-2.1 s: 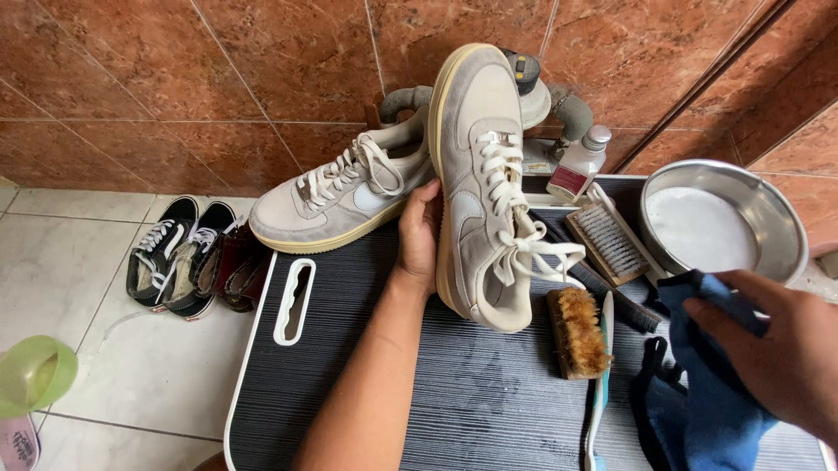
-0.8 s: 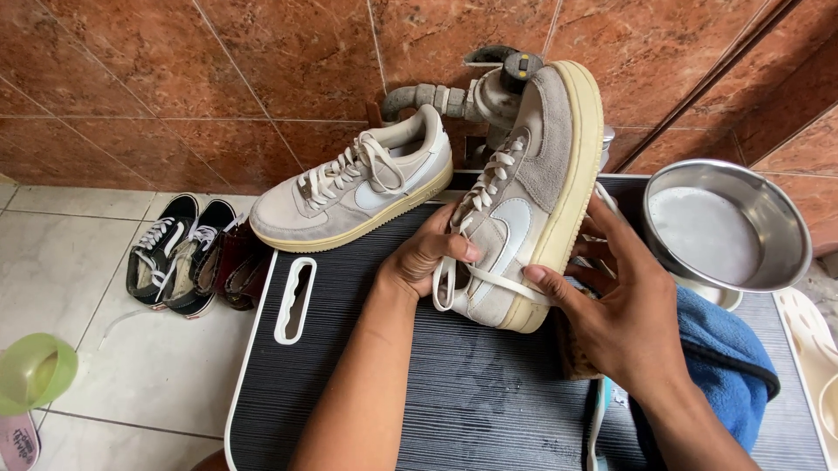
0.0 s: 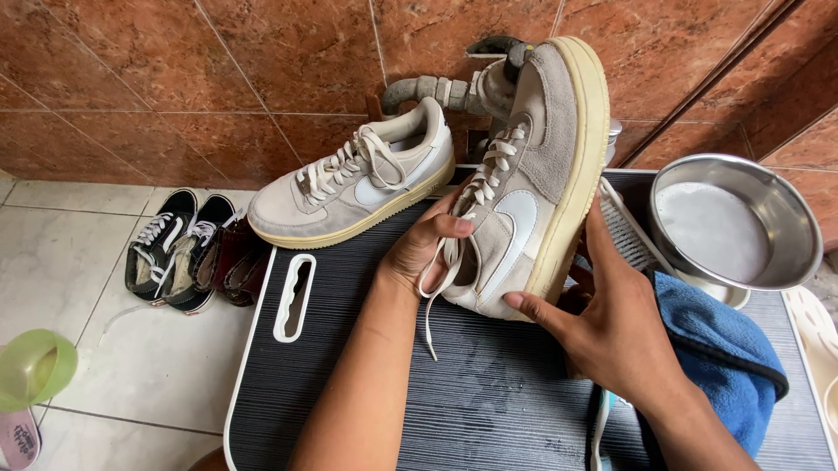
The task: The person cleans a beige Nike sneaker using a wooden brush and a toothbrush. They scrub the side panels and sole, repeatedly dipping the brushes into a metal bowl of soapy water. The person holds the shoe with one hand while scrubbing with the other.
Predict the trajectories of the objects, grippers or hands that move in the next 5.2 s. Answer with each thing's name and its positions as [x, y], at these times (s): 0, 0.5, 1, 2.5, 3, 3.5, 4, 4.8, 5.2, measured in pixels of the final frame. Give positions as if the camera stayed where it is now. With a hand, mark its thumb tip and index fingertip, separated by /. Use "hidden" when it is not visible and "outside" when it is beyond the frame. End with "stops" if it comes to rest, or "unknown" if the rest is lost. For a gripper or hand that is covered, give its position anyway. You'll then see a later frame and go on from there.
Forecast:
wooden brush with tan bristles: hidden hidden hidden [754, 228] [736, 225] [643, 266] [546, 298] [584, 249] [559, 256]
left hand: [469, 225]/[507, 173] [490, 232]/[505, 185] [476, 221]/[496, 167] [474, 205]/[494, 190] [472, 203]/[502, 194] [477, 206]/[505, 198] [484, 201]/[502, 198] [482, 200]/[494, 201] [484, 198]/[508, 195]
right hand: [509, 297]/[571, 178] [504, 310]/[578, 178] [515, 289]/[560, 180] [733, 261]/[767, 197] [689, 247]/[738, 197] [624, 342]/[678, 236] [535, 346]/[541, 294] [549, 295]/[590, 258] [529, 303]/[563, 254]

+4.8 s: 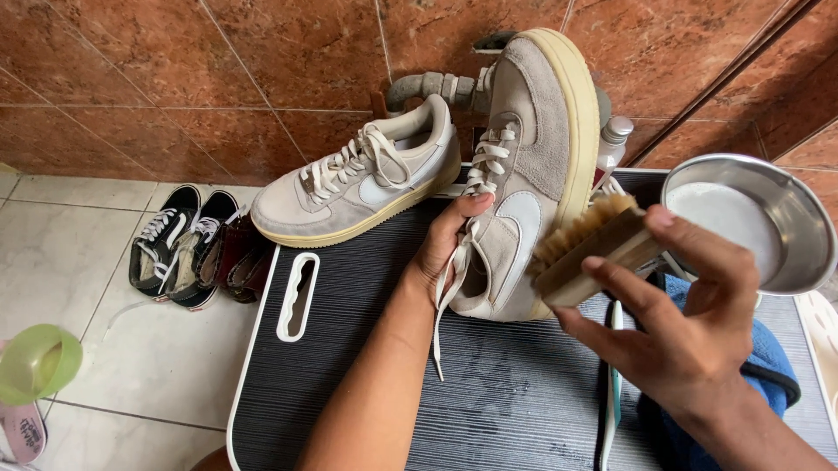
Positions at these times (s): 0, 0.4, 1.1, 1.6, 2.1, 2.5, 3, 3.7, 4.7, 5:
beige Nike sneaker: [532, 183] [532, 182] [531, 179] [532, 173] [536, 166] [537, 178] [535, 179] [536, 183] [528, 183] [525, 184]
wooden brush with tan bristles: [596, 251] [570, 258] [533, 306] [583, 162] [492, 257] [544, 291] [583, 309] [779, 201] outside outside
left hand: [489, 198]/[501, 200] [491, 197]/[516, 194] [490, 195]/[513, 186] [492, 197]/[524, 189] [486, 191]/[508, 204] [489, 206]/[519, 196] [475, 208]/[508, 191] [472, 217]/[494, 199] [469, 215]/[490, 190] [467, 215]/[492, 188]
right hand: [558, 297]/[601, 260] [537, 305]/[573, 255] [522, 368]/[534, 307] [524, 212]/[567, 144] [471, 329]/[470, 248] [561, 359]/[534, 283] [585, 370]/[582, 300] [753, 209]/[752, 196] outside outside

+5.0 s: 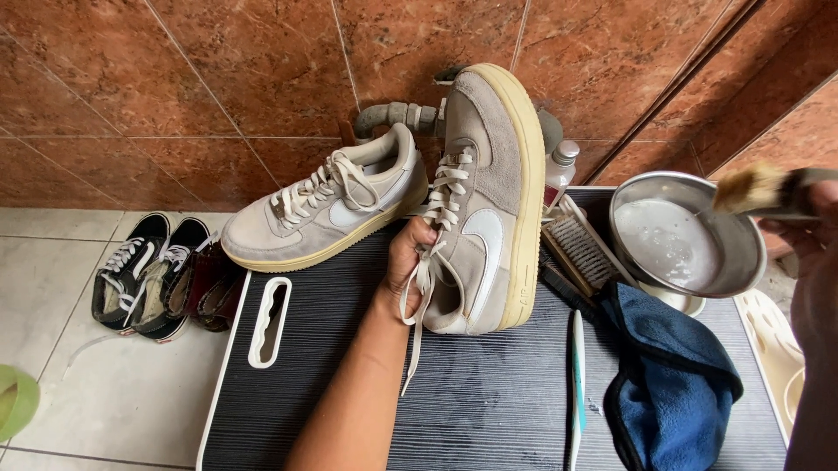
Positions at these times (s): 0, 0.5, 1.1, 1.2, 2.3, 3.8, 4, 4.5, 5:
beige Nike sneaker: [488, 203] [497, 202] [478, 175] [479, 172] [483, 180] [483, 186] [474, 195] stops
wooden brush with tan bristles: [767, 192] [710, 221] [508, 283] [510, 282] [506, 289] [515, 273] [510, 284] [492, 331] [499, 303]
left hand: [436, 234]/[458, 207] [437, 233]/[448, 220] [428, 199]/[454, 199] [427, 197]/[460, 196] [435, 203]/[442, 224] [434, 210]/[478, 215] [428, 219]/[464, 215] [420, 218]/[442, 205] [416, 223]/[441, 219]
right hand: [823, 198]/[801, 194] [687, 236]/[759, 212] [485, 332]/[528, 276] [484, 329]/[510, 279] [481, 342]/[508, 279] [480, 314]/[528, 256] [476, 321]/[525, 264] [472, 387]/[494, 327] [466, 348]/[507, 280]

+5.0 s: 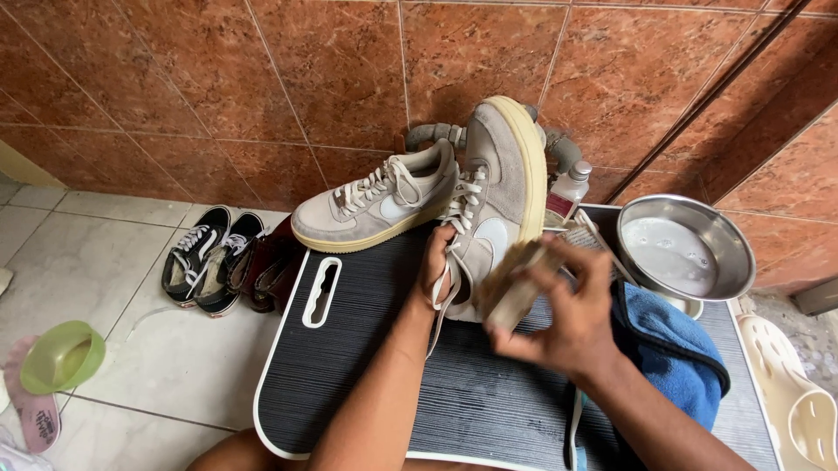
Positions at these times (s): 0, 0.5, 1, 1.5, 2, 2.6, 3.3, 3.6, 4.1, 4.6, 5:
beige Nike sneaker: [498, 209] [507, 209] [509, 217] [509, 232] [485, 237] [494, 233] [489, 242] [493, 244] stops
wooden brush with tan bristles: [517, 285] [509, 247] [507, 306] [502, 336] [493, 337] [466, 294] [503, 341] [499, 357] [491, 348] [530, 302] [532, 306]
right hand: [486, 323]/[525, 265] [468, 271]/[505, 225] [475, 351]/[508, 293] [479, 381]/[495, 332] [467, 384]/[490, 329] [435, 342]/[458, 279] [482, 386]/[500, 334] [487, 399]/[499, 359] [473, 403]/[493, 345] [498, 342]/[549, 288] [497, 342]/[555, 296]

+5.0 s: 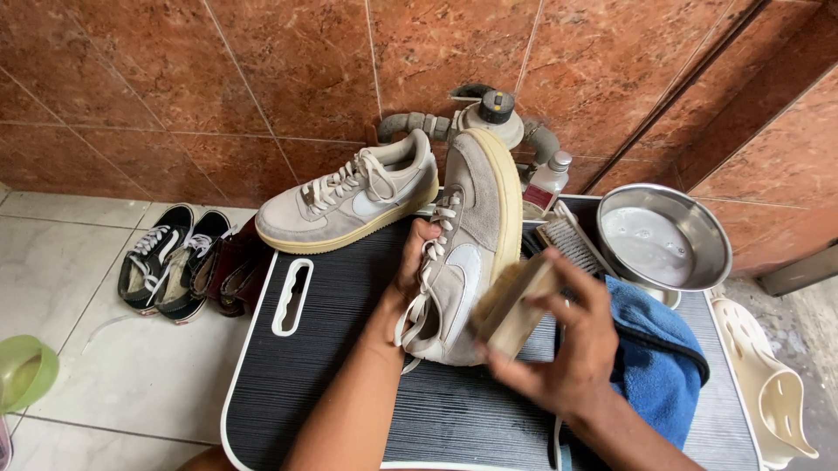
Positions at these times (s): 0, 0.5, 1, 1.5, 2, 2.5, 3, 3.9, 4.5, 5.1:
beige Nike sneaker: [471, 245] [467, 244] [473, 241] [474, 239] [478, 239] [478, 243] [480, 240] [486, 252] [489, 244] [493, 234]
wooden brush with tan bristles: [515, 306] [473, 368] [490, 359] [474, 375] [507, 339] [539, 287] [486, 329] [506, 203] [511, 342] [465, 310]
left hand: [436, 228]/[440, 232] [431, 228]/[448, 222] [433, 223]/[451, 219] [435, 221]/[439, 231] [439, 222]/[452, 220] [439, 226]/[450, 230] [443, 227]/[443, 243] [454, 230]/[475, 233] [453, 228]/[455, 245] [455, 224]/[498, 245]
right hand: [480, 345]/[538, 296] [458, 418]/[483, 370] [468, 412]/[505, 377] [466, 424]/[500, 398] [497, 388]/[550, 364] [512, 324]/[564, 320] [462, 382]/[509, 346] [472, 250]/[518, 226] [505, 409]/[533, 365] [446, 378]/[479, 311]

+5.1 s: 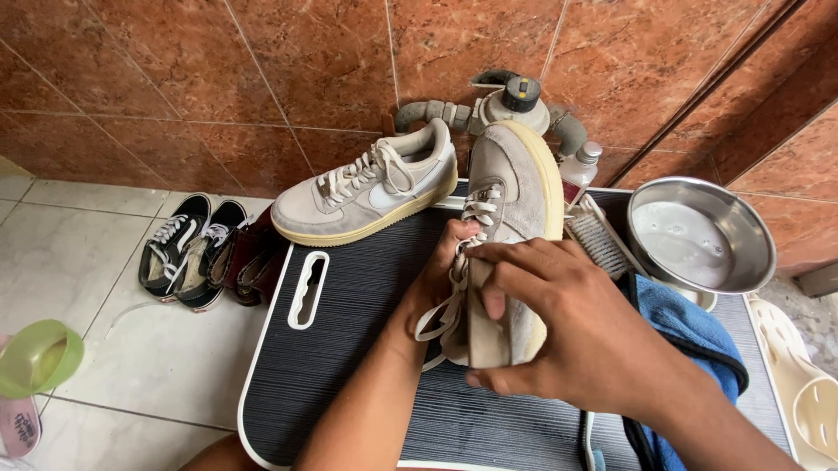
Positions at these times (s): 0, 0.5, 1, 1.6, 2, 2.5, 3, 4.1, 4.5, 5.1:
beige Nike sneaker: [513, 233] [505, 242] [503, 247] [514, 244] [507, 245] [489, 240] [477, 236] [493, 243] stops
wooden brush with tan bristles: [484, 314] [534, 328] [556, 245] [490, 280] [558, 303] [579, 311] [562, 323] stops
white and teal toothbrush: [588, 434] [588, 434] [588, 434] [588, 434] [588, 434] [588, 434] [588, 434] [749, 263] [712, 295] [695, 292]
left hand: [474, 222]/[518, 245] [463, 224]/[473, 229] [466, 227]/[468, 241] [457, 216]/[508, 224] [465, 227]/[470, 237] [448, 222]/[456, 220] [435, 217]/[444, 218] [453, 221]/[460, 226] [453, 222]/[472, 210] [453, 222]/[469, 213]
right hand: [465, 386]/[499, 316] [521, 383]/[549, 346] [528, 290]/[576, 293] [472, 334]/[516, 310] [547, 359]/[587, 289] [566, 358]/[608, 287] [558, 374]/[576, 306] [732, 250]/[769, 242] [695, 281]/[703, 276] [714, 327]/[713, 315]

